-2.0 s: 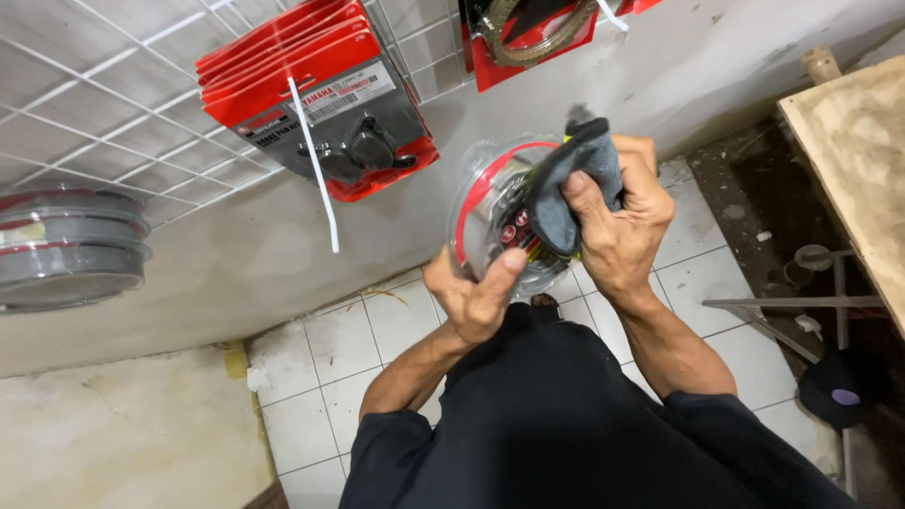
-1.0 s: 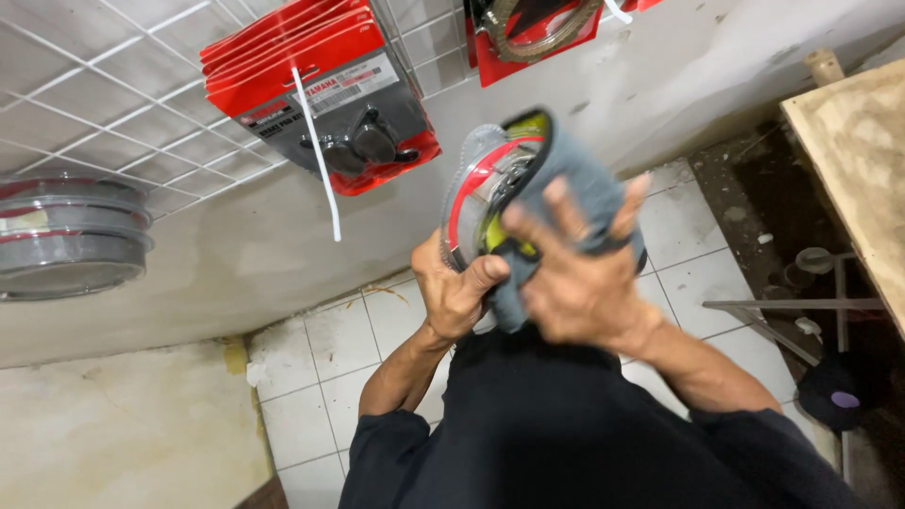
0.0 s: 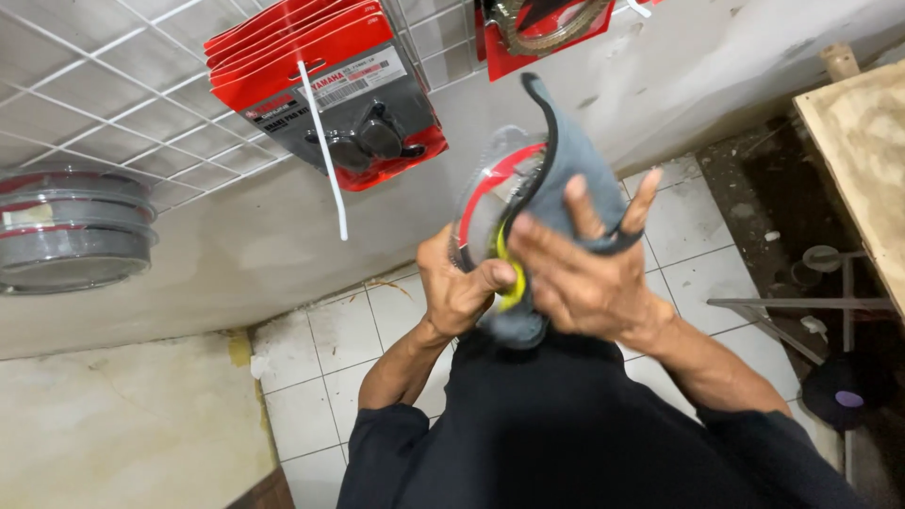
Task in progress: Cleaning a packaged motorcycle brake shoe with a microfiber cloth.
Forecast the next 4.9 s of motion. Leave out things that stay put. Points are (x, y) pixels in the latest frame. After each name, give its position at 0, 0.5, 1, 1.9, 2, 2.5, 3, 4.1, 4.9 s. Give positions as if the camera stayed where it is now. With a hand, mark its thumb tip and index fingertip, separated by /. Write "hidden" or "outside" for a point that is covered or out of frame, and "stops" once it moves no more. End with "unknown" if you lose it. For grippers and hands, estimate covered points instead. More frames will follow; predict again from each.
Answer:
brake shoe in round clear plastic pack: (495, 205) (488, 242) (509, 214) (510, 245) (496, 269) (503, 270) (484, 225) (491, 265) (505, 241)
yellow and gray microfiber cloth: (563, 191) (532, 208) (570, 240) (585, 200) (560, 207) (555, 250) (560, 226) (544, 251) (564, 298)
left hand: (512, 271)/(501, 241) (521, 297)/(498, 270) (555, 319)/(496, 224) (539, 305)/(516, 276) (537, 316)/(516, 289) (532, 325)/(519, 263) (496, 329)/(493, 251) (529, 342)/(524, 269) (532, 341)/(509, 295)
right hand: (530, 279)/(502, 236) (545, 218)/(518, 187) (529, 291)/(577, 230) (587, 218)/(560, 169) (558, 266)/(524, 215) (573, 267)/(556, 214) (504, 316)/(485, 250) (541, 227)/(525, 219) (526, 303)/(553, 238)

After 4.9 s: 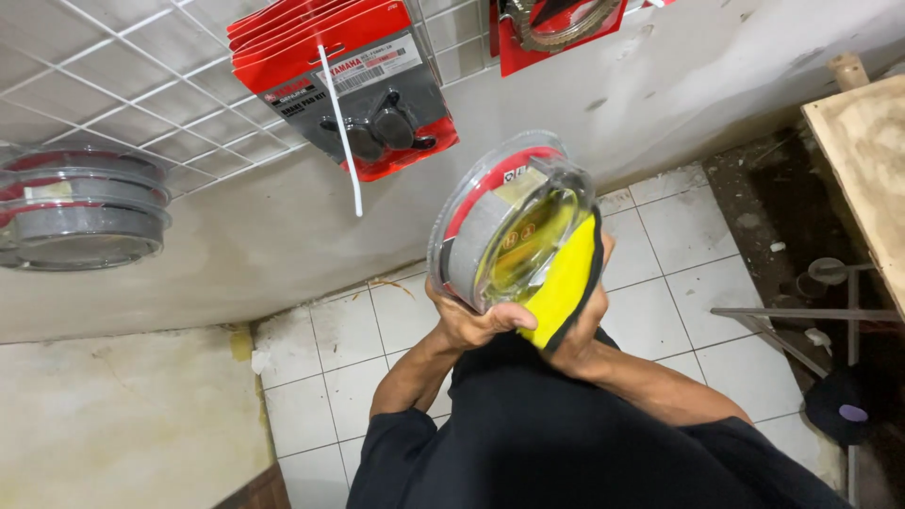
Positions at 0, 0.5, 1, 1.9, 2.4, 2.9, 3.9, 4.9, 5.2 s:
brake shoe in round clear plastic pack: (509, 223) (509, 223) (509, 223) (502, 252) (493, 268) (486, 266) (495, 227) (475, 231) (463, 222)
yellow and gray microfiber cloth: (566, 280) (535, 202) (571, 271) (557, 221) (546, 243) (540, 252) (559, 246) (553, 219) (536, 206)
left hand: (534, 323)/(512, 276) (520, 319)/(518, 285) (528, 313)/(485, 249) (521, 316)/(520, 270) (508, 321)/(507, 267) (499, 318)/(501, 285) (481, 278)/(450, 169) (479, 284)/(469, 180) (478, 281)/(468, 177)
right hand: (528, 283)/(556, 221) (510, 292)/(485, 262) (566, 263)/(560, 196) (553, 228)/(547, 192) (553, 248)/(536, 217) (545, 252)/(523, 230) (557, 234)/(581, 190) (517, 271)/(517, 200) (507, 284)/(489, 227)

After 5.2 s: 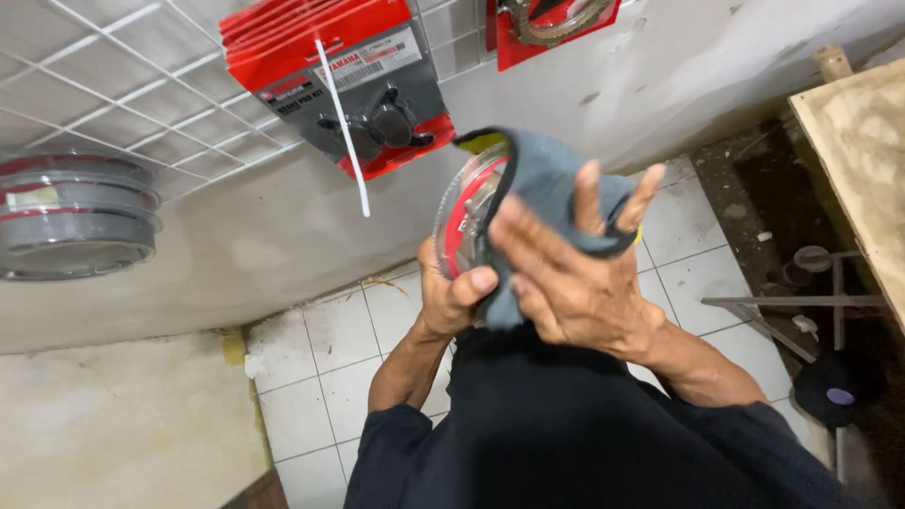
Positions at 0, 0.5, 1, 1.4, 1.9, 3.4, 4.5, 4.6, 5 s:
brake shoe in round clear plastic pack: (471, 215) (488, 220) (482, 228) (497, 231) (508, 285) (486, 262) (516, 205) (513, 198) (522, 218)
yellow and gray microfiber cloth: (544, 198) (574, 189) (549, 199) (564, 185) (552, 230) (535, 216) (649, 233) (644, 235) (627, 207)
left hand: (488, 276)/(474, 169) (432, 237)/(484, 213) (458, 216)/(503, 218) (446, 215)/(500, 215) (451, 265)/(519, 225) (528, 316)/(516, 267) (491, 250)/(468, 179) (478, 244)/(470, 180) (495, 258)/(477, 179)
right hand: (515, 278)/(497, 220) (535, 270)/(510, 217) (522, 274)/(492, 222) (533, 255)/(503, 211) (521, 219)/(514, 190) (539, 239)/(517, 204) (620, 246)/(614, 227) (613, 247)/(611, 233) (618, 207)/(601, 216)

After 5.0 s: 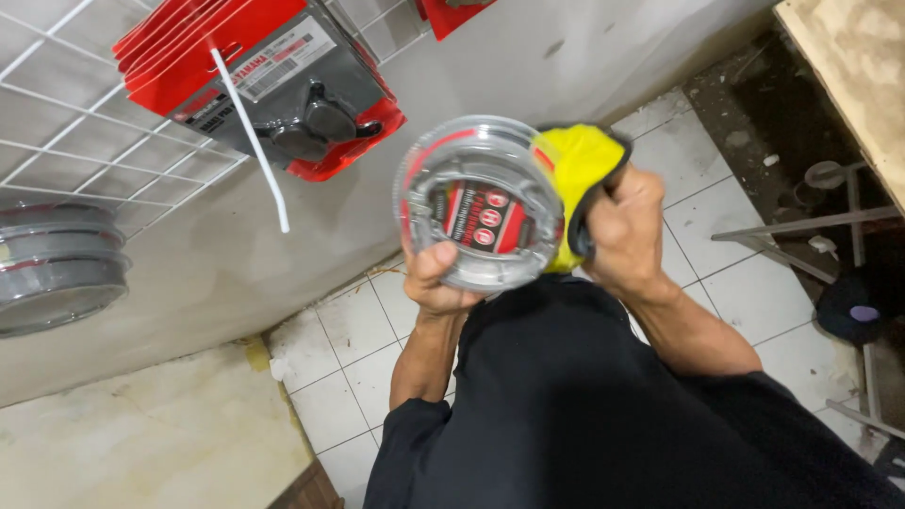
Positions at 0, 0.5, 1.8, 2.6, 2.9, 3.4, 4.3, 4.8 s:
brake shoe in round clear plastic pack: (479, 205) (476, 226) (471, 267) (453, 206) (447, 255) (436, 247) (423, 256) (369, 264)
yellow and gray microfiber cloth: (580, 181) (579, 206) (538, 213) (668, 209) (535, 172) (500, 181) (515, 182) (536, 259)
left hand: (457, 250)/(429, 172) (461, 266)/(427, 175) (472, 304)/(471, 270) (453, 254)/(438, 185) (494, 282)/(478, 254) (473, 298)/(456, 266) (413, 286)/(435, 226) (343, 295)/(351, 217)
right hand: (570, 182)/(554, 194) (556, 197)/(542, 190) (511, 227)/(529, 219) (644, 190)/(644, 169) (499, 260)/(503, 258) (493, 220)/(489, 191) (496, 234)/(504, 203) (475, 322)/(478, 284)

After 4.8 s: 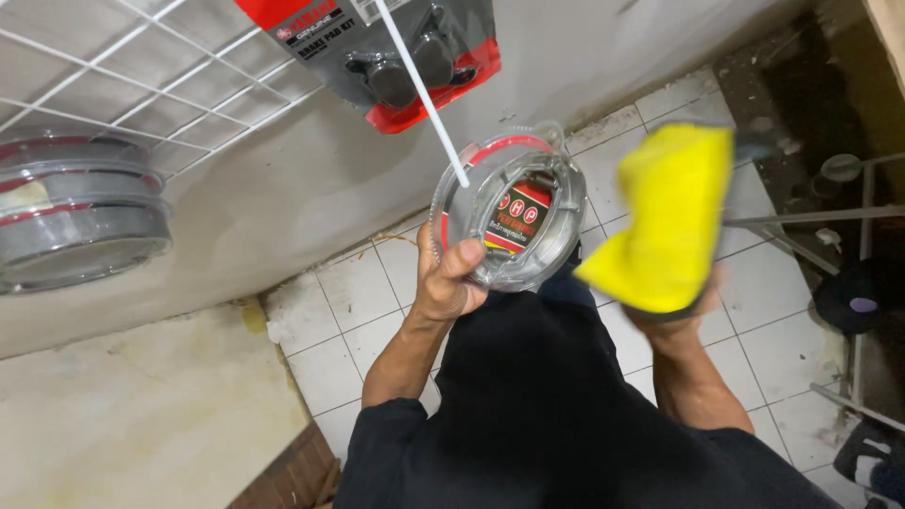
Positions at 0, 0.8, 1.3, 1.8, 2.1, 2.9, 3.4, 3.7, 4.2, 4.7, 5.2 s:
brake shoe in round clear plastic pack: (509, 209) (619, 185) (622, 183) (604, 203) (551, 250) (631, 212) (606, 255) (637, 217) (628, 187) (626, 192) (615, 231)
yellow and gray microfiber cloth: (667, 219) (679, 199) (684, 208) (671, 184) (671, 159) (692, 131) (680, 201) (679, 126) (751, 184) (664, 227) (705, 146)
left hand: (484, 241)/(486, 155) (613, 235)/(622, 198) (623, 232)/(633, 221) (608, 254)/(601, 152) (614, 295)/(606, 233) (664, 278)/(609, 163) (650, 322)/(645, 210) (667, 296)/(619, 166) (649, 264)/(602, 164) (644, 292)/(583, 127) (653, 300)/(639, 190)
right hand: (581, 283)/(594, 242) (647, 270)/(623, 252) (633, 289)/(626, 266) (616, 269)/(595, 258) (623, 250)/(589, 227) (597, 211)/(618, 164) (624, 258)/(618, 186) (654, 193)/(645, 187) (717, 220)/(704, 207) (616, 279)/(605, 261) (670, 199)/(665, 163)

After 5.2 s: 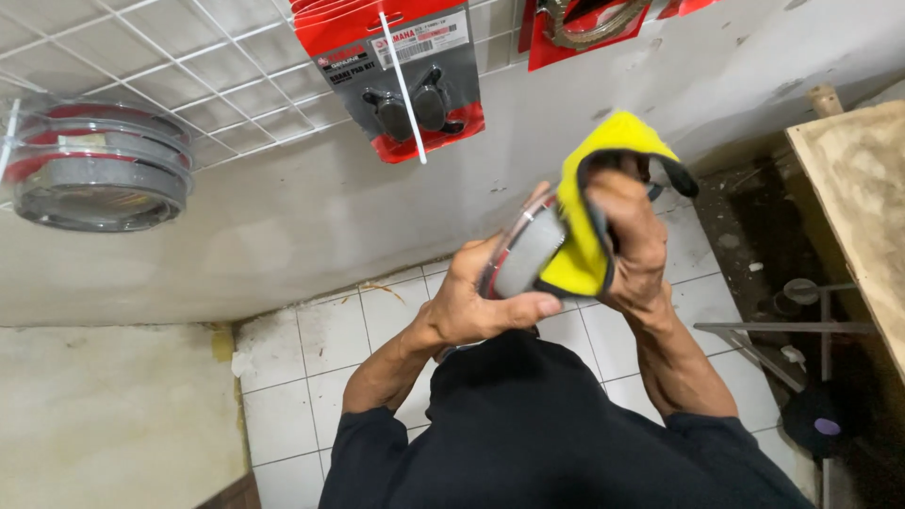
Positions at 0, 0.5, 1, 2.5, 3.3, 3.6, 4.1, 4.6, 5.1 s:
brake shoe in round clear plastic pack: (526, 252) (544, 234) (538, 239) (511, 178) (487, 184) (501, 201) (508, 214) (499, 212) (513, 236)
yellow and gray microfiber cloth: (597, 191) (639, 207) (643, 211) (584, 204) (549, 210) (562, 200) (590, 186) (585, 233) (601, 210)
left hand: (554, 313)/(547, 220) (562, 304)/(520, 197) (545, 313)/(559, 220) (536, 227)/(527, 220) (504, 251)/(508, 214) (520, 274)/(518, 229) (524, 285)/(517, 244) (511, 270)/(498, 236) (536, 292)/(522, 234)
right hand: (572, 231)/(569, 202) (597, 245)/(581, 223) (634, 209)/(648, 185) (529, 256)/(527, 239) (543, 218)/(566, 190) (543, 215)/(539, 207) (551, 199)/(569, 151) (552, 242)/(572, 221) (551, 242)/(580, 201)

